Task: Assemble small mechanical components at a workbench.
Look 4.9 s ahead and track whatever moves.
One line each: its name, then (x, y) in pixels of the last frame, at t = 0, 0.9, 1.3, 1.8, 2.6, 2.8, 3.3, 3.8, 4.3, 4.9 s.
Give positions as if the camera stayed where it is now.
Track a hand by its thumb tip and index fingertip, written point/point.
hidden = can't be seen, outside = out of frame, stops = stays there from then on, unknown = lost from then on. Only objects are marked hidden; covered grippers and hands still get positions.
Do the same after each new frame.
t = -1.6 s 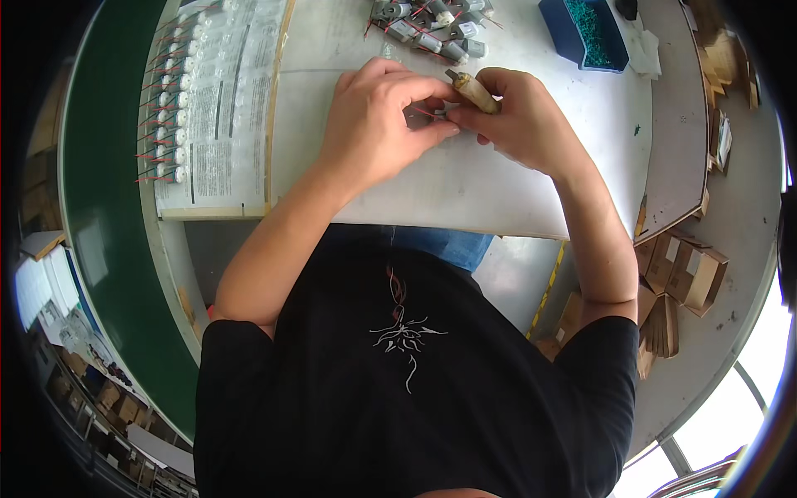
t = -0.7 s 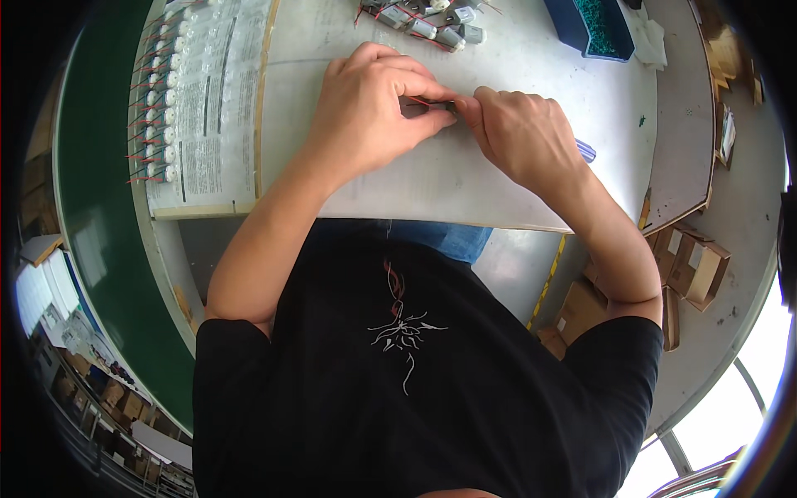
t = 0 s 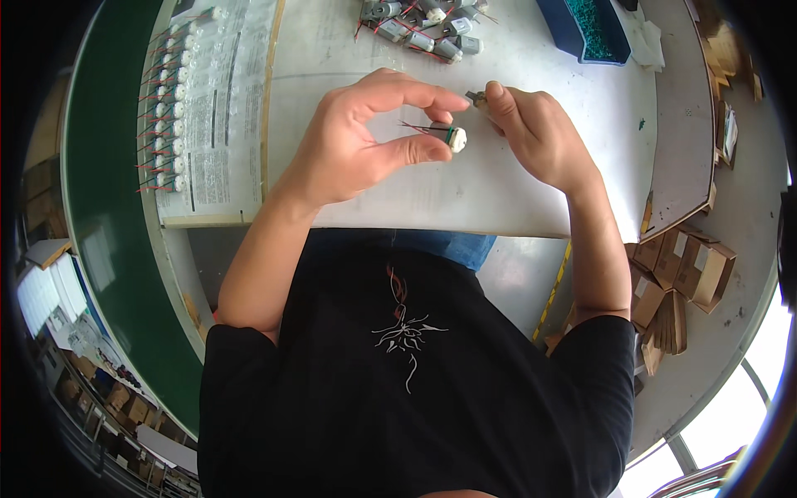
tape-wrapped tool with purple handle: (481, 101) (477, 113) (609, 43) (614, 38) (545, 116) (545, 122) (498, 145) (487, 141) (481, 133) (476, 146)
small silver motor with wires: (448, 137) (210, 21) stops
small silver motor with wires: hidden hidden (386, 12) (392, 66) (417, 115) (411, 118) (431, 145) stops
left hand: (451, 155)/(452, 111) (208, 35)/(205, 20) (357, 19)/(362, 3) (387, 78)/(381, 62) (461, 129)/(455, 124) (462, 123)/(456, 115) (421, 158)/(429, 136) (425, 156)/(426, 146) (435, 157)/(432, 135) (427, 159)/(434, 141)
right hand: (481, 92)/(497, 131) (473, 103)/(499, 127) (598, 41)/(601, 36) (598, 34)/(600, 27) (469, 117)/(472, 106) (477, 115)/(477, 105) (461, 146)/(456, 144) (446, 151)/(446, 146) (440, 145)/(446, 141) (471, 143)/(486, 170)

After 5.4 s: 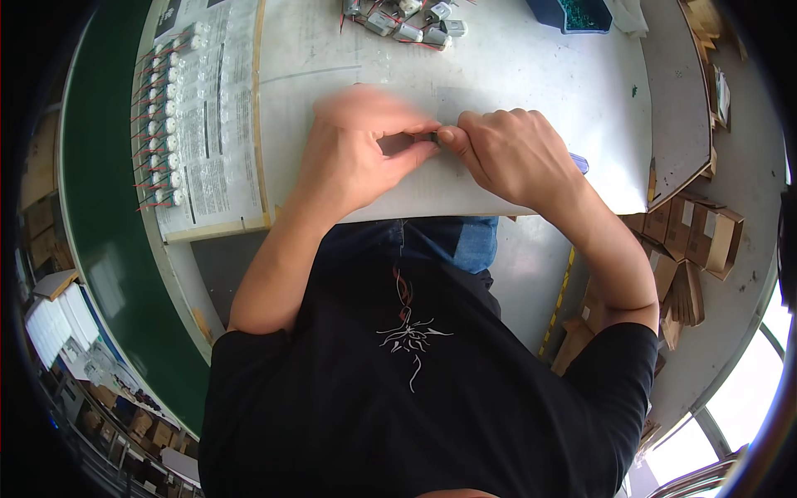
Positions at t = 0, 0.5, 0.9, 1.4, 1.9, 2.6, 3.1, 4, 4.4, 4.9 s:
tape-wrapped tool with purple handle: (498, 147) (493, 146) (494, 148) (451, 135) (544, 130) (543, 127) (563, 129) outside (543, 45) (477, 122)
small silver motor with wires: (425, 137) (425, 137) (425, 137) (426, 134) (382, 182) (188, 71) (189, 62) (189, 47) stops
small silver motor with wires: hidden hidden hidden hidden hidden hidden hidden (392, 97) (400, 103) (414, 113)
left hand: (421, 146)/(425, 127) (423, 144)/(422, 127) (429, 144)/(426, 127) (420, 147)/(423, 124) (381, 227)/(371, 144) (190, 77)/(187, 62) (239, 35)/(235, 24) (401, 107)/(387, 94) (418, 132)/(425, 116) (419, 106)/(419, 94)
right hand: (441, 132)/(481, 150) (443, 124)/(483, 154) (441, 133)/(486, 158) (446, 123)/(487, 153) (569, 85)/(524, 119) (567, 88)/(526, 118) (577, 93)/(546, 117) (567, 2)/(569, 3) (513, 46)/(524, 40) (448, 101)/(441, 87)

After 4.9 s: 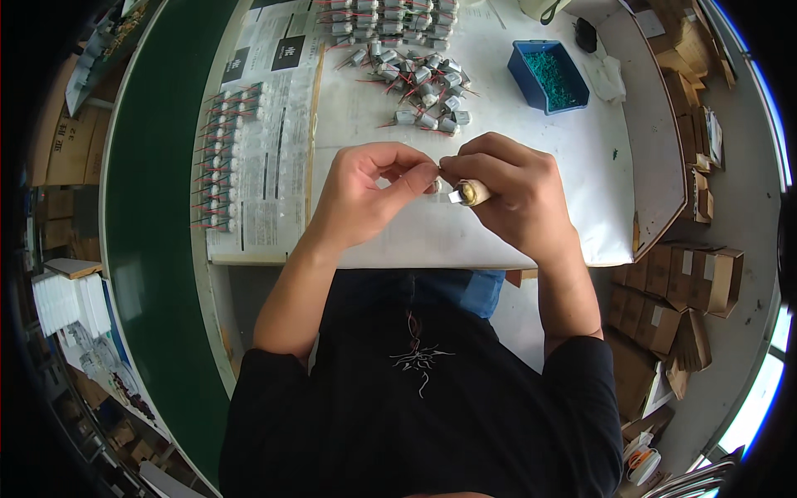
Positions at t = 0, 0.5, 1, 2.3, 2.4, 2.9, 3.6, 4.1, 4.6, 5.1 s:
tape-wrapped tool with purple handle: (473, 192) (499, 157) (460, 162) (469, 166) (467, 183) (489, 187) (488, 186) (489, 187) (453, 178) (473, 169)
small silver motor with wires: (430, 184) (426, 174) (424, 186) (430, 185) (429, 184) (430, 185) (427, 184) (432, 185) (431, 183) (374, 203)
left hand: (433, 179)/(434, 170) (438, 171)/(444, 159) (426, 194)/(422, 182) (431, 194)/(432, 176) (429, 194)/(432, 177) (431, 196)/(428, 175) (432, 195)/(430, 177) (433, 195)/(431, 177) (431, 194)/(431, 173) (377, 220)/(371, 190)
right hand: (453, 176)/(448, 166) (451, 155)/(457, 144) (445, 183)/(446, 177) (458, 172)/(473, 177) (457, 176)/(476, 187) (443, 174)/(477, 192) (443, 174)/(478, 196) (445, 174)/(476, 194) (442, 169)/(474, 187) (467, 148)/(492, 186)

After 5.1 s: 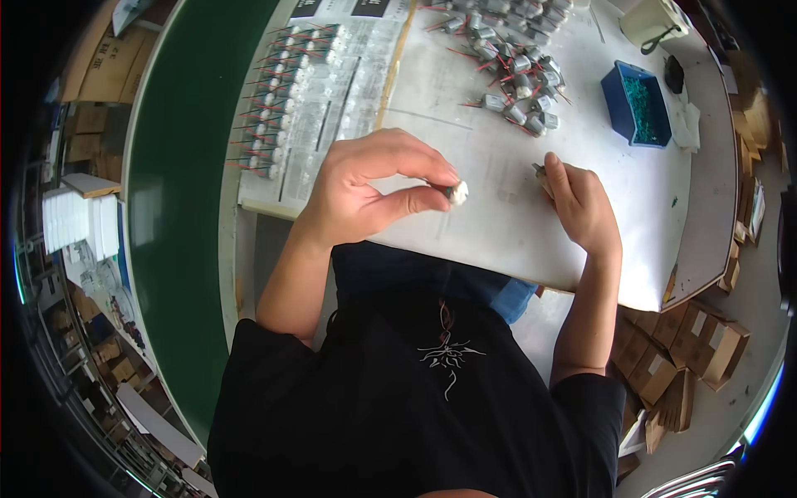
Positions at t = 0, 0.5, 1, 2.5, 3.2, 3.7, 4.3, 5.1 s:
tape-wrapped tool with purple handle: (543, 176) (536, 174) (669, 111) (610, 184) (532, 147) (531, 152) (520, 157) (521, 159)
small silver motor with wires: (452, 192) (310, 69) (319, 72) stops
small silver motor with wires: (493, 103) (493, 103) (492, 100) (534, 174) (486, 173) (486, 174) (481, 174) (486, 171)
left hand: (442, 207)/(445, 173) (310, 79)/(309, 65) (483, 112)/(487, 94) (536, 162)/(541, 171) (484, 175)/(482, 167) (479, 175)/(481, 164) (481, 177)/(481, 166) (491, 182)/(489, 160)
right hand: (545, 154)/(555, 198) (533, 162)/(543, 191) (641, 102)/(641, 96) (548, 157)/(550, 148) (505, 167)/(505, 164) (508, 174)/(510, 168) (503, 165)/(509, 160) (504, 168)/(509, 163)

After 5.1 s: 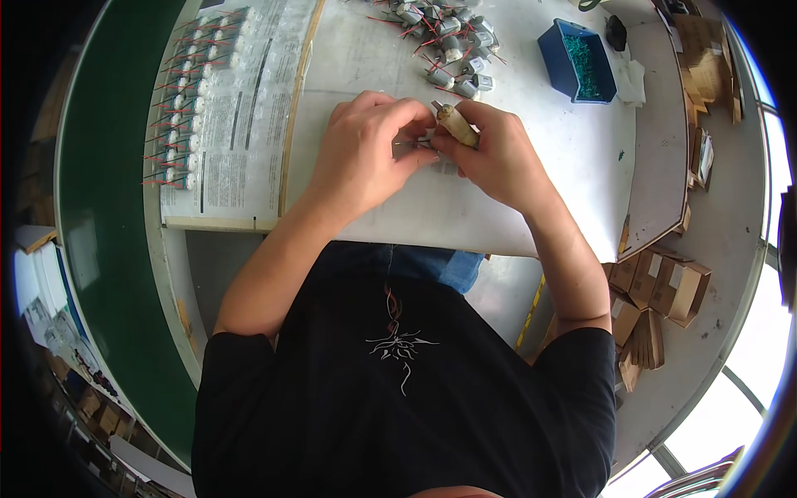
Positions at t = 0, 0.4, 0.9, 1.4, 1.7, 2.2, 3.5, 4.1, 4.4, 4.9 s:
tape-wrapped tool with purple handle: (457, 126) (464, 138) (492, 157) (487, 158) (473, 142) (595, 111) (624, 100) (501, 213) (503, 224) (517, 202)
small silver motor with wires: (421, 143) (426, 145) (428, 145) (421, 143) (341, 104) (219, 79) stops
small silver motor with wires: hidden (441, 79) (441, 79) (441, 79) (441, 79) (441, 79) (426, 103) (443, 161) stops
tiny green component: hidden hidden hidden hidden hidden hidden hidden (451, 202) (458, 210) (425, 131)
left hand: (427, 154)/(423, 131) (421, 152)/(426, 134) (424, 151)/(425, 133) (423, 150)/(428, 132) (347, 119)/(349, 97) (224, 87)/(223, 72) (414, 117)/(415, 98) (444, 209)/(438, 198) (449, 214)/(442, 207) (417, 140)/(411, 134)
right hand: (439, 138)/(444, 131) (459, 141)/(479, 148) (441, 143)/(473, 158) (441, 146)/(472, 164) (463, 144)/(486, 162) (571, 92)/(578, 106) (596, 84)/(596, 88) (453, 206)/(454, 203) (460, 212)/(463, 207) (492, 182)/(476, 174)

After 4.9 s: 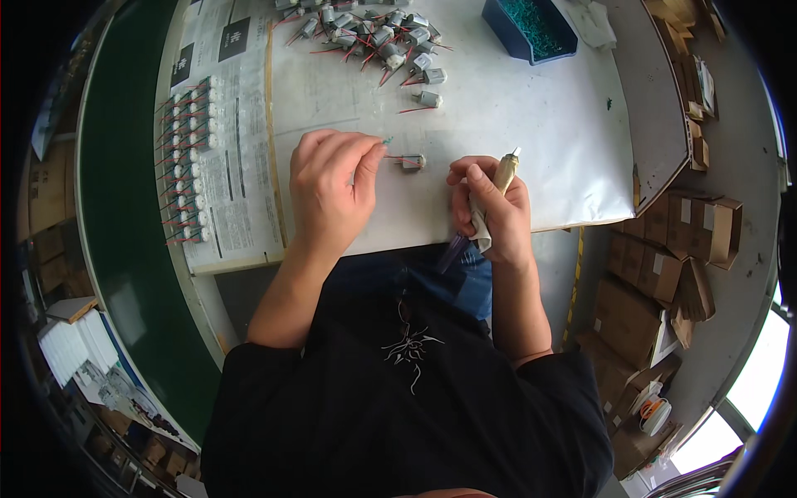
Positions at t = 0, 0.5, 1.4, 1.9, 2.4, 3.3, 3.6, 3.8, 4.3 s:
tape-wrapped tool with purple handle: (499, 182) (493, 209) (498, 180) (479, 173) (480, 181) (477, 187) (481, 192) (485, 181) (469, 168)
small silver motor with wires: (413, 162) (413, 162) (409, 162) (425, 195) (420, 199) (422, 204) (422, 200) (424, 204) (423, 197)
tiny green component: hidden (443, 213) (450, 186) (434, 185) (430, 190) (427, 190) (431, 193) (439, 189) (433, 193)
left hand: (384, 150)/(377, 147) (433, 216)/(429, 210) (418, 176)/(414, 154) (426, 208)/(421, 182) (425, 200)/(419, 197) (421, 202)/(417, 196) (426, 201)/(421, 196) (428, 201)/(421, 194) (420, 205)/(414, 192)
right hand: (468, 169)/(452, 165) (447, 215)/(443, 201) (455, 185)/(451, 182) (437, 187)/(436, 186) (434, 188)/(436, 185) (433, 196)/(434, 187) (439, 192)/(440, 185) (447, 187)/(447, 181) (441, 190)/(439, 184)

